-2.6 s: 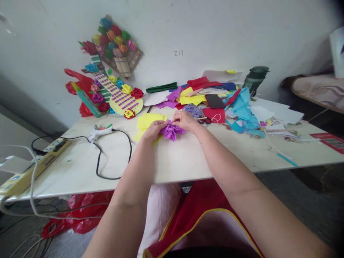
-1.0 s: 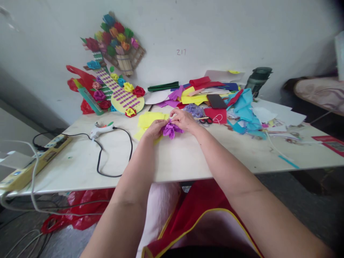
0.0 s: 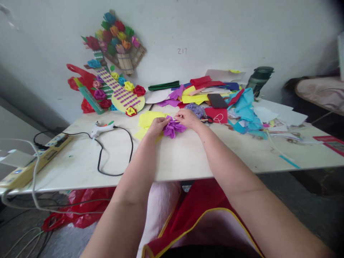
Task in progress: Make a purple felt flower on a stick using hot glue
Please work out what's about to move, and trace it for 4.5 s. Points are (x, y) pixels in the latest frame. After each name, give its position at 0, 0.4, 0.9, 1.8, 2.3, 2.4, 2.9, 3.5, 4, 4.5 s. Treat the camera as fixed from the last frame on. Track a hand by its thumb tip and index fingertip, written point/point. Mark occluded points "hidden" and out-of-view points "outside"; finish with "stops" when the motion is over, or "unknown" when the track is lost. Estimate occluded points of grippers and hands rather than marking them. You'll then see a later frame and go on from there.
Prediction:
thin wooden stick: (191, 119) (192, 120) (189, 119) (184, 119) (183, 119) (183, 119) (183, 119) (186, 117) stops
right hand: (175, 117)/(174, 119) (174, 121)/(176, 124) (173, 120)/(173, 122) (170, 122)/(170, 124) (170, 123)/(170, 124) (169, 123)/(170, 124) (170, 123)/(170, 125) (173, 120)/(173, 122) stops

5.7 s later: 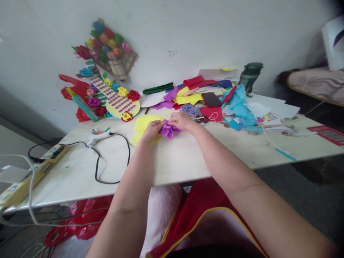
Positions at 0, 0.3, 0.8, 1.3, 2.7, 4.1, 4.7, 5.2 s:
purple paper flower: (169, 130) (167, 130) (167, 129) (168, 128) (164, 124) (164, 121) (161, 118) (162, 118)
left hand: (169, 121)/(165, 127) (168, 122)/(164, 126) (164, 123)/(166, 123) (167, 131)/(166, 123) (167, 127)/(164, 119) (164, 126)/(162, 119) (161, 123)/(157, 117) (163, 122)/(159, 116)
right hand: (169, 123)/(168, 124) (167, 122)/(168, 124) (168, 122)/(167, 123) (168, 121)/(167, 122) (169, 119)/(166, 118) (170, 118)/(168, 120) (175, 117)/(174, 117) (173, 114)/(176, 119)

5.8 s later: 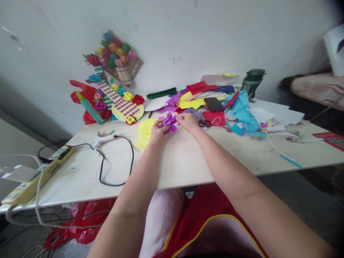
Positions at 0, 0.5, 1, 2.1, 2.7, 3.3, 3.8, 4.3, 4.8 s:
purple paper flower: (169, 123) (172, 123) (172, 127) (174, 129) (173, 126) (172, 128) (171, 131) (172, 136) (173, 136)
thin wooden stick: (190, 120) (190, 121) (190, 121) (189, 121) (190, 120) (188, 117) (183, 118) (182, 121) (184, 123)
left hand: (172, 126)/(164, 121) (176, 127)/(166, 121) (166, 118)/(166, 120) (165, 120)/(164, 119) (170, 123)/(167, 126) (169, 122)/(165, 126) (169, 124)/(164, 127) (171, 128)/(168, 130) (172, 129)/(169, 131)

